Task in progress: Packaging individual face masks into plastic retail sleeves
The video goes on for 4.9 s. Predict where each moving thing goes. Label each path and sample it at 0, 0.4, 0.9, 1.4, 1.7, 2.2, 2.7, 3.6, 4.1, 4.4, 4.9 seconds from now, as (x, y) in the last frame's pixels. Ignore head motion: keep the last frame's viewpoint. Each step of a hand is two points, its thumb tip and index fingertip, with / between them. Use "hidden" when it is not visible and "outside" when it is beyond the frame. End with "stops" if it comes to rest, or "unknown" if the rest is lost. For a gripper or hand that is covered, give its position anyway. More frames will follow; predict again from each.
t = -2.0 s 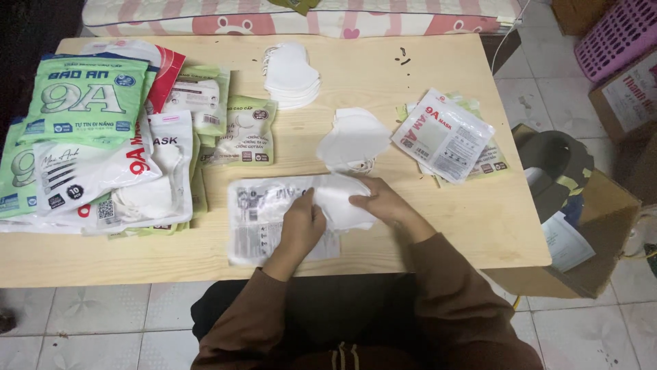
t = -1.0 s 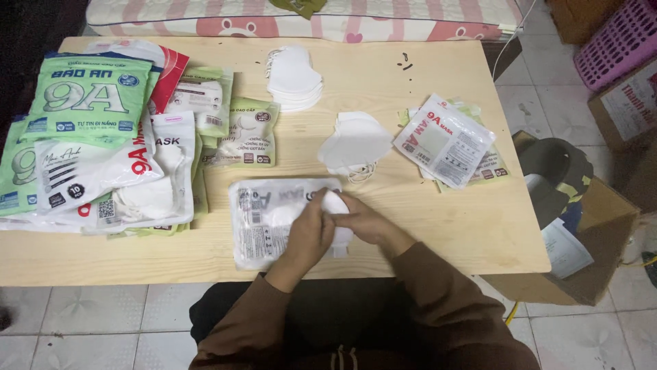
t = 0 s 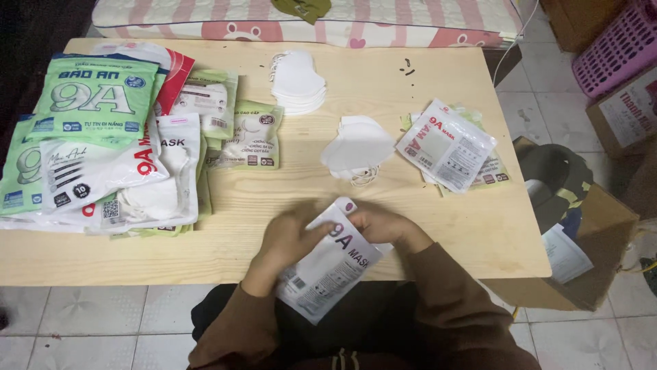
white 9A MASK sleeve with purple lettering: (328, 261) (321, 225) (326, 217) (342, 200) (313, 189) (258, 200) (216, 204) (232, 195) (242, 201) (250, 222) (238, 222)
left hand: (341, 222)/(325, 207) (298, 192)/(303, 194) (299, 192)/(302, 193) (322, 205)/(323, 200) (294, 192)/(295, 187) (296, 222)/(288, 216) (291, 229)/(291, 216) (293, 198)/(290, 188) (280, 205)/(252, 186) (291, 226)/(262, 205) (285, 220)/(249, 201)
right hand: (347, 251)/(335, 243) (373, 170)/(383, 160) (352, 181)/(353, 174) (374, 164)/(373, 158) (345, 203)/(346, 188) (308, 206)/(310, 197) (299, 196)/(294, 186) (352, 152)/(370, 127) (350, 162)/(367, 138) stops

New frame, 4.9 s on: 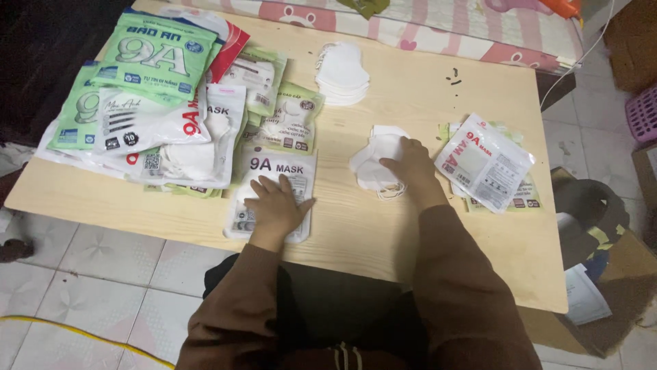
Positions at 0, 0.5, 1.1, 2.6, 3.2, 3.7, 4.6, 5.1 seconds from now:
bunch of white folded masks: hidden hidden hidden hidden hidden (377, 184) (342, 183) (337, 179)
left hand: (311, 203)/(281, 179) (310, 157)/(283, 137) (333, 181)/(325, 158) (238, 167)/(235, 151) (313, 177)/(314, 169) (343, 171)/(346, 167) (326, 165)/(334, 162) (315, 160)/(325, 159)
right hand: (381, 160)/(402, 140) (381, 158)/(403, 138) (381, 160)/(403, 140) (376, 171)/(397, 149) (375, 176)/(396, 148) (388, 180)/(397, 168) (382, 182)/(400, 154) (392, 180)/(401, 152)

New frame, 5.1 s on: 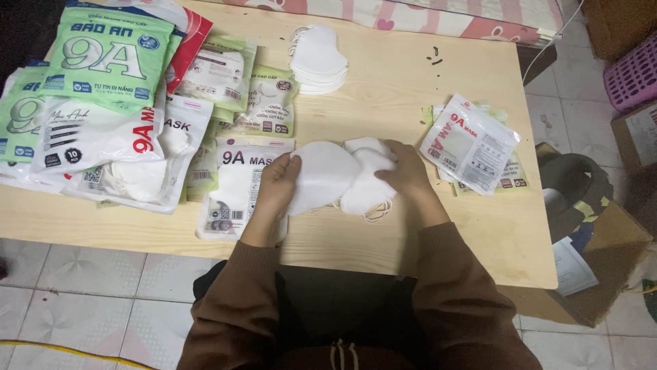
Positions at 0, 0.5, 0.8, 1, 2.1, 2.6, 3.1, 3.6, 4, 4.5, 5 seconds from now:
bunch of white folded masks: (320, 176) (310, 163) (320, 179) (337, 189) (312, 169) (338, 187) (334, 186) (325, 182) (319, 177) (335, 187) (303, 164)
white folded mask: (370, 180) (371, 171) (363, 186) (347, 188) hidden hidden hidden hidden hidden hidden hidden
white folded mask: hidden hidden hidden hidden (378, 168) (344, 187) hidden hidden hidden hidden hidden
white folded mask: hidden hidden hidden hidden hidden hidden hidden (371, 169) (405, 134) (338, 186) hidden
left hand: (295, 157)/(305, 155) (289, 156)/(298, 150) (309, 164)/(321, 160) (316, 166)/(327, 163) (286, 155)/(294, 148) (320, 166)/(331, 168) (316, 166)/(325, 163) (307, 162)/(314, 159) (299, 163)/(309, 158) (313, 165)/(326, 163) (274, 150)/(281, 144)
right hand: (377, 171)/(385, 141) (396, 146)/(398, 138) (379, 155)/(376, 148) (365, 160)/(365, 156) (397, 151)/(403, 140) (356, 169)/(358, 157) (370, 155)/(373, 143) (377, 160)/(383, 145) (434, 128)/(441, 128) (354, 167)/(358, 163) (369, 173)/(382, 145)

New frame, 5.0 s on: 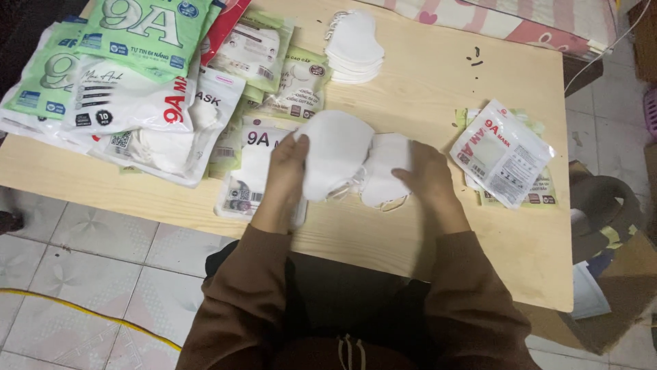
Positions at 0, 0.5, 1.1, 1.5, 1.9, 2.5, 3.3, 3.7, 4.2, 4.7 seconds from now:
bunch of white folded masks: (332, 153) (333, 154) (359, 178) (343, 166) (341, 161) (333, 157) (355, 176) (334, 156) stops
white folded mask: (388, 168) (402, 157) (363, 179) hidden hidden hidden hidden hidden hidden hidden
white folded mask: hidden hidden hidden (387, 160) (391, 159) (407, 151) hidden hidden hidden hidden
white folded mask: hidden hidden hidden hidden hidden hidden hidden (387, 163) (394, 160) (399, 157)
left hand: (305, 136)/(312, 130) (307, 138)/(314, 130) (344, 155)/(352, 149) (327, 147)/(334, 141) (318, 142)/(326, 137) (312, 142)/(318, 134) (341, 153)/(347, 148) (310, 138)/(318, 132) stops
right hand: (395, 170)/(412, 143) (416, 153)/(427, 143) (371, 173)/(378, 154) (397, 152)/(405, 147) (394, 164)/(419, 135) (434, 141)/(439, 136) (389, 154)/(387, 150) (395, 166)/(416, 137) (415, 149)/(424, 139) (427, 145)/(429, 138)

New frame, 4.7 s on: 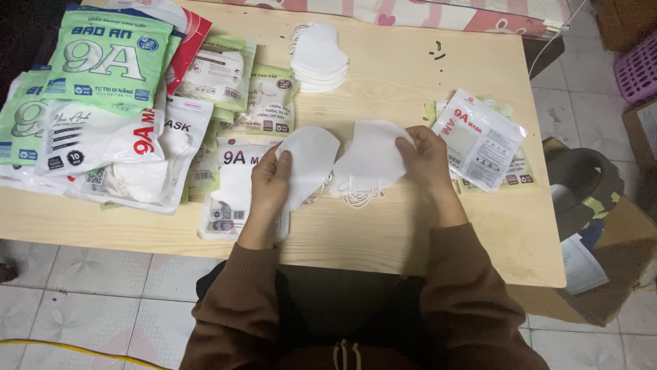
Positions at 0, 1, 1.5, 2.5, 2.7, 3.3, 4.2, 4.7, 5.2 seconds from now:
bunch of white folded masks: (307, 165) (336, 183) (319, 171) (318, 176) (333, 183) (316, 170) (314, 168) (332, 185) (328, 175)
white folded mask: (372, 157) (341, 183) hidden hidden hidden hidden hidden hidden hidden
white folded mask: hidden hidden (368, 163) (353, 179) (337, 183) hidden hidden hidden hidden
white folded mask: hidden hidden hidden hidden hidden (365, 167) (371, 160) (337, 185) hidden
left hand: (282, 152)/(288, 143) (314, 163)/(321, 157) (292, 153)/(300, 146) (304, 158)/(309, 151) (313, 162)/(319, 156) (292, 155)/(296, 146) (292, 155)/(294, 144) (315, 163)/(318, 156) (302, 156)/(309, 150)
right hand: (396, 142)/(397, 136) (361, 162)/(361, 157) (377, 156)/(390, 136) (369, 156)/(371, 149) (356, 161)/(357, 156) (375, 161)/(389, 138) (390, 147)/(394, 140) (352, 168)/(353, 161) (378, 163)/(388, 141)

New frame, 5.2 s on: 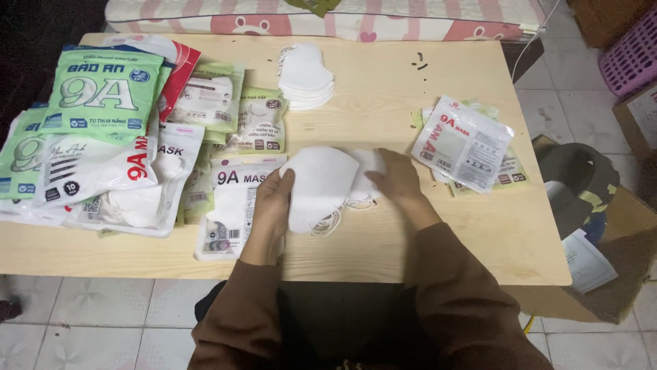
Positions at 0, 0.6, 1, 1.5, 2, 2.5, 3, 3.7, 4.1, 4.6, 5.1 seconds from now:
bunch of white folded masks: (318, 187) (322, 191) (315, 191) (315, 184) (313, 185) (343, 224) (353, 207) (356, 201) (354, 201) (355, 220) (351, 216)
left hand: (291, 170)/(298, 164) (297, 178)/(303, 163) (298, 169)/(306, 167) (294, 170)/(296, 167) (293, 173)/(291, 160) (331, 194)/(333, 183) (319, 179)/(343, 194) (319, 181)/(346, 198) (322, 180)/(341, 194) (332, 181)/(346, 188) (344, 212)/(349, 200)
right hand: (368, 172)/(377, 150) (374, 163)/(379, 155) (373, 170)/(378, 163) (357, 179)/(367, 159) (357, 181)/(357, 170) (352, 232)/(349, 199) (357, 228)/(360, 196) (355, 224)/(359, 194) (354, 225)/(357, 203) (368, 220)/(361, 195) (358, 219)/(360, 181)

